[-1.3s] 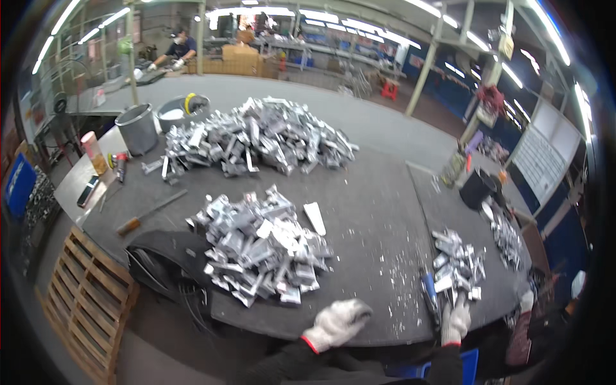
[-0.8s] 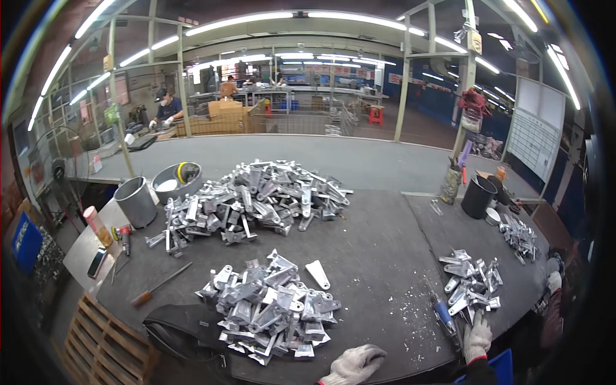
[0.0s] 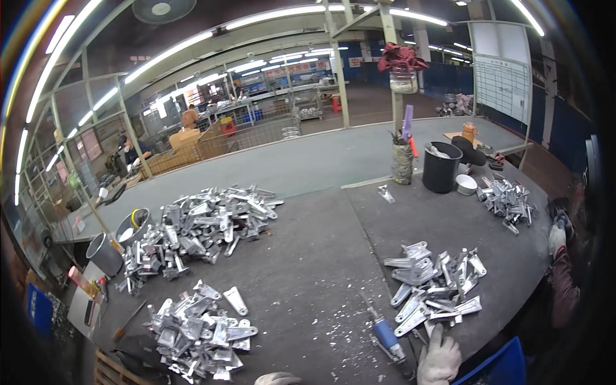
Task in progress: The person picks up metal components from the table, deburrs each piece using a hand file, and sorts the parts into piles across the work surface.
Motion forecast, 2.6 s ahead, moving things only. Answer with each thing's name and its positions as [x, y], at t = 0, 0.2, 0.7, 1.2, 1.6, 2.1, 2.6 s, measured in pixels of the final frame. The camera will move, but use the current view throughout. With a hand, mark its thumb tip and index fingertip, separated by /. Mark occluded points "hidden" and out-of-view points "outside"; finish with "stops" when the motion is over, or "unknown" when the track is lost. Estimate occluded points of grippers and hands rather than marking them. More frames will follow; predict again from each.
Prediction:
right hand: [424, 351]/[441, 325] [421, 348]/[434, 324] [431, 346]/[445, 323] [433, 345]/[447, 322] [432, 342]/[445, 321] stops

